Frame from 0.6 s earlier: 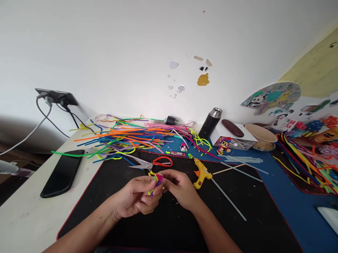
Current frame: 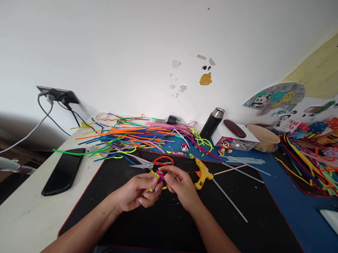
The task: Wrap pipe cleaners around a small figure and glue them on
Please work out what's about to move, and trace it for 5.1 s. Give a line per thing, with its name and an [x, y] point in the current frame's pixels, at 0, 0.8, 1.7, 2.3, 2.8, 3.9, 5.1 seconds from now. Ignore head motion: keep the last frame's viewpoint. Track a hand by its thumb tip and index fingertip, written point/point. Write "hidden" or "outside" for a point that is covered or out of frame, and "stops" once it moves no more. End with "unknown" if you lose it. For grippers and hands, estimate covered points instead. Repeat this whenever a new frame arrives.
multicolored pipe cleaner figure with magenta tail: [158, 179] [159, 175] [161, 172] [159, 172] [157, 173] [158, 173] [155, 170]
left hand: [159, 180]/[154, 190] [166, 182]/[164, 182] [153, 176]/[156, 178] [154, 175]/[152, 180] [159, 175]/[154, 185] [158, 174]/[156, 184] [156, 163]/[151, 176]
right hand: [164, 175]/[158, 171] [162, 173]/[162, 175] [162, 174]/[162, 183] [162, 177]/[162, 186] [163, 176]/[162, 185] [162, 177]/[162, 186] [142, 210]/[135, 205]

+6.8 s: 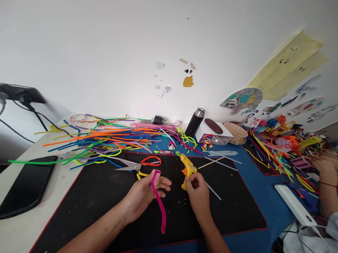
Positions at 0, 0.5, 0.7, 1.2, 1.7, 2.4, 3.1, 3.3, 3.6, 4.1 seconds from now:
multicolored pipe cleaner figure with magenta tail: [156, 179] [159, 176] [159, 176] [157, 179] [137, 164] [135, 165] stops
yellow hot glue gun: [187, 168] [179, 159] [178, 158] [183, 161] [176, 171] [161, 174] [159, 173] stops
left hand: [159, 170]/[160, 186] [162, 166]/[165, 182] [163, 167]/[162, 185] [159, 170]/[166, 184] [136, 155]/[141, 171] [132, 158]/[144, 158] stops
right hand: [186, 178]/[191, 183] [177, 169]/[183, 173] [179, 166]/[181, 168] [178, 171]/[173, 168] [171, 179]/[165, 179] [156, 179]/[160, 199] [153, 179]/[157, 199] [152, 179]/[153, 199] [151, 180]/[152, 199] [151, 180]/[148, 195]

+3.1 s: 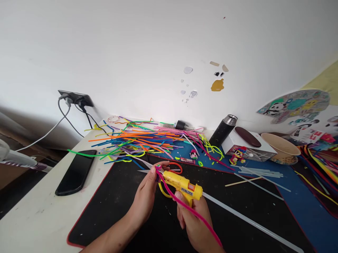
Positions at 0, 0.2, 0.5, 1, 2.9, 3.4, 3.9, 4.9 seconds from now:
multicolored pipe cleaner figure with magenta tail: [158, 171] [158, 171] [158, 171] [157, 171] [157, 172] [154, 172] [157, 169] [169, 176]
yellow hot glue gun: [183, 187] [183, 187] [183, 186] [182, 186] [185, 186] [187, 184] [203, 181] [202, 182]
left hand: [155, 166]/[167, 164] [155, 166]/[168, 164] [155, 166]/[168, 164] [154, 165]/[167, 164] [155, 166]/[167, 164] [150, 164]/[159, 164] [155, 163]/[162, 172] [167, 172]/[167, 184]
right hand: [176, 191]/[179, 215] [175, 191]/[174, 212] [174, 192]/[173, 213] [174, 192]/[169, 207] [175, 192]/[176, 212] [181, 187]/[177, 197] [204, 176]/[193, 181] [175, 186]/[171, 183]

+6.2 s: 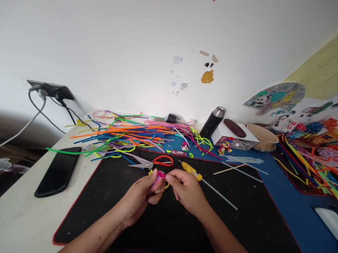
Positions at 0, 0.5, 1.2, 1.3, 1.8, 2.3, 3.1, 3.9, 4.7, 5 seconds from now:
multicolored pipe cleaner figure with magenta tail: [158, 179] [156, 175] [158, 184] [158, 185] [158, 186] [156, 186] [158, 189] [156, 187] [154, 179] [154, 179]
left hand: [160, 169]/[155, 189] [155, 167]/[152, 186] [160, 173]/[155, 194] [161, 174]/[155, 195] [161, 178]/[153, 196] [158, 181]/[150, 198] [162, 178]/[162, 190] [165, 192]/[161, 191] [158, 183]/[152, 191] [160, 180]/[151, 193]
right hand: [165, 173]/[163, 183] [165, 174]/[162, 182] [166, 175]/[162, 184] [166, 175]/[162, 184] [165, 178]/[164, 186] [162, 180]/[154, 180] [163, 180]/[156, 180] [160, 180]/[155, 183] [159, 182]/[156, 190] [160, 181]/[157, 189]

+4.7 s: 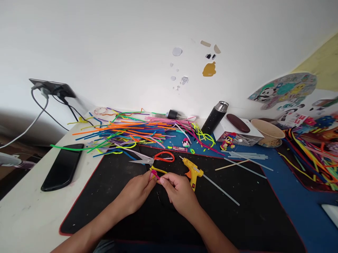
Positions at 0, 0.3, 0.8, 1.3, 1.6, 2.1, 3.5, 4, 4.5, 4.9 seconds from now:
multicolored pipe cleaner figure with magenta tail: [155, 174] [155, 174] [153, 174] [154, 175] [154, 179] [154, 185] [157, 194] [158, 194] [156, 194] [155, 190]
left hand: [159, 178]/[153, 186] [160, 175]/[151, 189] [160, 177]/[150, 190] [160, 178]/[151, 191] [162, 180]/[152, 194] [159, 184]/[151, 197] [155, 186]/[156, 203] [159, 182]/[167, 200] [165, 206]/[165, 193] [158, 198]/[156, 207]
right hand: [160, 178]/[157, 185] [161, 177]/[158, 185] [160, 176]/[158, 185] [160, 179]/[158, 187] [160, 179]/[158, 188] [160, 179]/[160, 188] [163, 184]/[157, 188] [163, 184]/[158, 187] [161, 184]/[157, 190] [159, 183]/[153, 187]

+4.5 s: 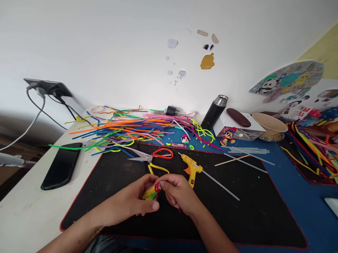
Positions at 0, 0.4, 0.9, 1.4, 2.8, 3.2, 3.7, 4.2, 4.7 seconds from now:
multicolored pipe cleaner figure with magenta tail: [153, 191] [152, 187] [150, 179] [150, 172] [150, 180] [151, 182] [156, 186] [158, 184] [156, 179]
left hand: [162, 203]/[162, 189] [156, 195]/[154, 204] [152, 185]/[151, 192] [152, 174]/[148, 186] [150, 182]/[145, 193] [147, 188]/[142, 199] [150, 188]/[146, 203] [156, 180]/[159, 191] [159, 171]/[159, 183]
right hand: [159, 181]/[155, 187] [157, 180]/[151, 184] [156, 177]/[154, 182] [158, 176]/[154, 183] [156, 176]/[156, 185] [154, 179]/[152, 186] [159, 183]/[149, 185] [162, 176]/[155, 177] [160, 171]/[154, 172]

